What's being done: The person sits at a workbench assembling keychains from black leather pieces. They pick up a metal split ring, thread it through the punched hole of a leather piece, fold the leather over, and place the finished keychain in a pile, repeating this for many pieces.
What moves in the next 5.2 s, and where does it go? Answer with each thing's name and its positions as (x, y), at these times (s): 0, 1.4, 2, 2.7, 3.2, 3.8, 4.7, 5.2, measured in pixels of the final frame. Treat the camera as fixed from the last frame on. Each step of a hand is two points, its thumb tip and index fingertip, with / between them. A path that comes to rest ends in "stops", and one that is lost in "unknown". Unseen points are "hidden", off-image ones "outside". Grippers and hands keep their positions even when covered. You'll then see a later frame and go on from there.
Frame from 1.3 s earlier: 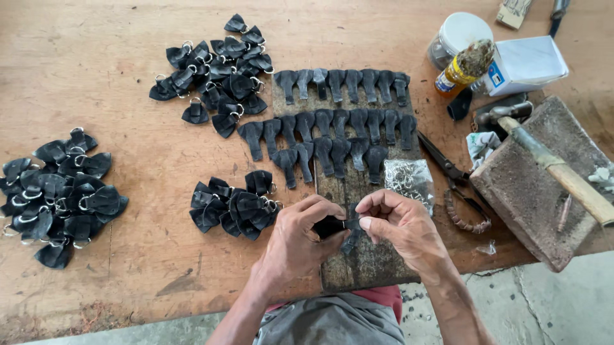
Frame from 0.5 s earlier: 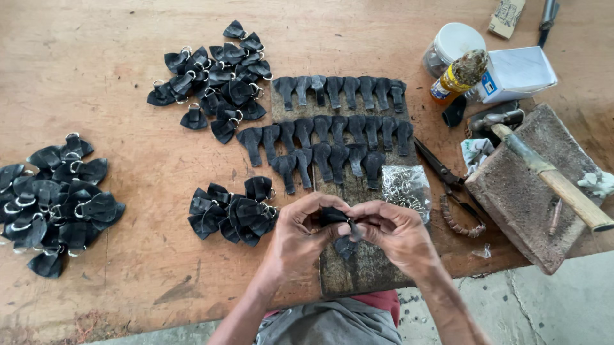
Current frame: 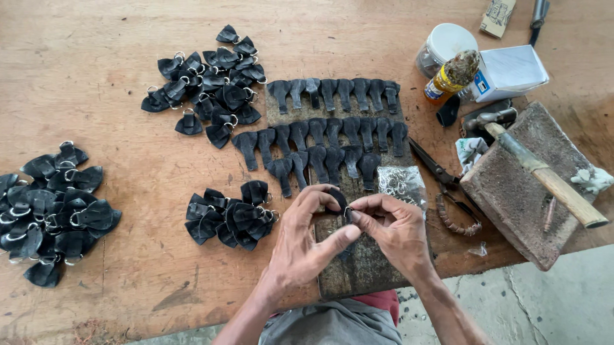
black leather piece with metal ring: (339, 201) (343, 205) (344, 204) (344, 202) (343, 200) (345, 200) (339, 208) (336, 214)
left hand: (349, 225)/(331, 211) (342, 220)/(339, 216) (315, 199)/(318, 197) (310, 195)/(319, 195) (303, 194)/(317, 193) (302, 193)/(319, 192) (338, 214)/(338, 208) (335, 221)/(338, 213)
right hand: (355, 218)/(354, 206) (355, 221)/(353, 200) (359, 208)/(354, 196) (359, 204)/(355, 193) (356, 202)/(354, 192) (358, 200)/(355, 192) (351, 214)/(348, 207) (351, 220)/(345, 209)

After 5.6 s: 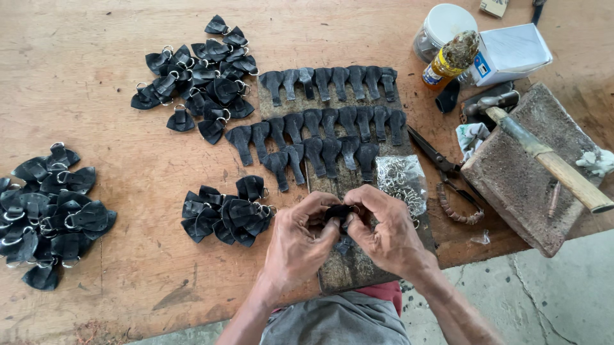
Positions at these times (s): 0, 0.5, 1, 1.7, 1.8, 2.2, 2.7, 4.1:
black leather piece with metal ring: (339, 213) (336, 223) (337, 218) (246, 218) stops
black leather piece: (355, 219) (355, 219) (355, 219) (355, 219) (355, 219) (358, 215) (325, 212) (330, 213)
silver metal ring: hidden hidden hidden hidden (397, 230) (368, 223) (369, 216) (359, 216)
silver metal ring: hidden hidden hidden hidden hidden (365, 223) (348, 193) (348, 193)
left hand: (335, 220)/(341, 203) (333, 223)/(338, 222) (337, 225)/(339, 216) (252, 220)/(248, 201) (250, 224)/(246, 200) (350, 229)/(351, 199) (332, 223)/(336, 195) (328, 216)/(320, 204)
right hand: (349, 212)/(347, 206) (345, 220)/(347, 226) (349, 224)/(348, 220) (409, 228)/(398, 216) (404, 238)/(394, 227) (382, 227)/(371, 215) (372, 225)/(365, 211) (359, 228)/(361, 208)

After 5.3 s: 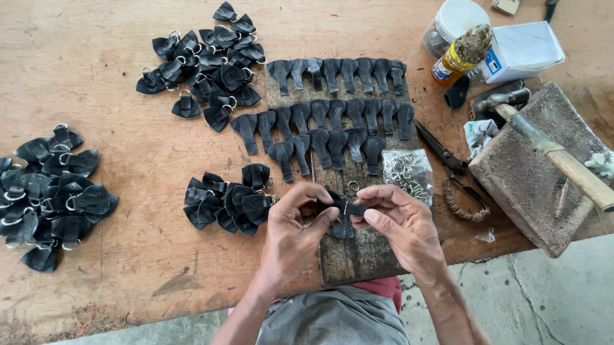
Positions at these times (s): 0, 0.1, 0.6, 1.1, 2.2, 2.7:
silver metal ring: (346, 207) (343, 204) (349, 205) (352, 210) (361, 215) (360, 215)
left hand: (336, 213)/(329, 195) (336, 211)/(335, 197) (347, 216)/(338, 204) (341, 214)/(335, 203) (324, 205)/(326, 189) (322, 201)/(322, 186)
right hand: (369, 214)/(362, 195) (371, 210)/(363, 197) (356, 218)/(358, 193) (354, 217)/(350, 193) (359, 205)/(358, 191) (359, 200)/(359, 189)

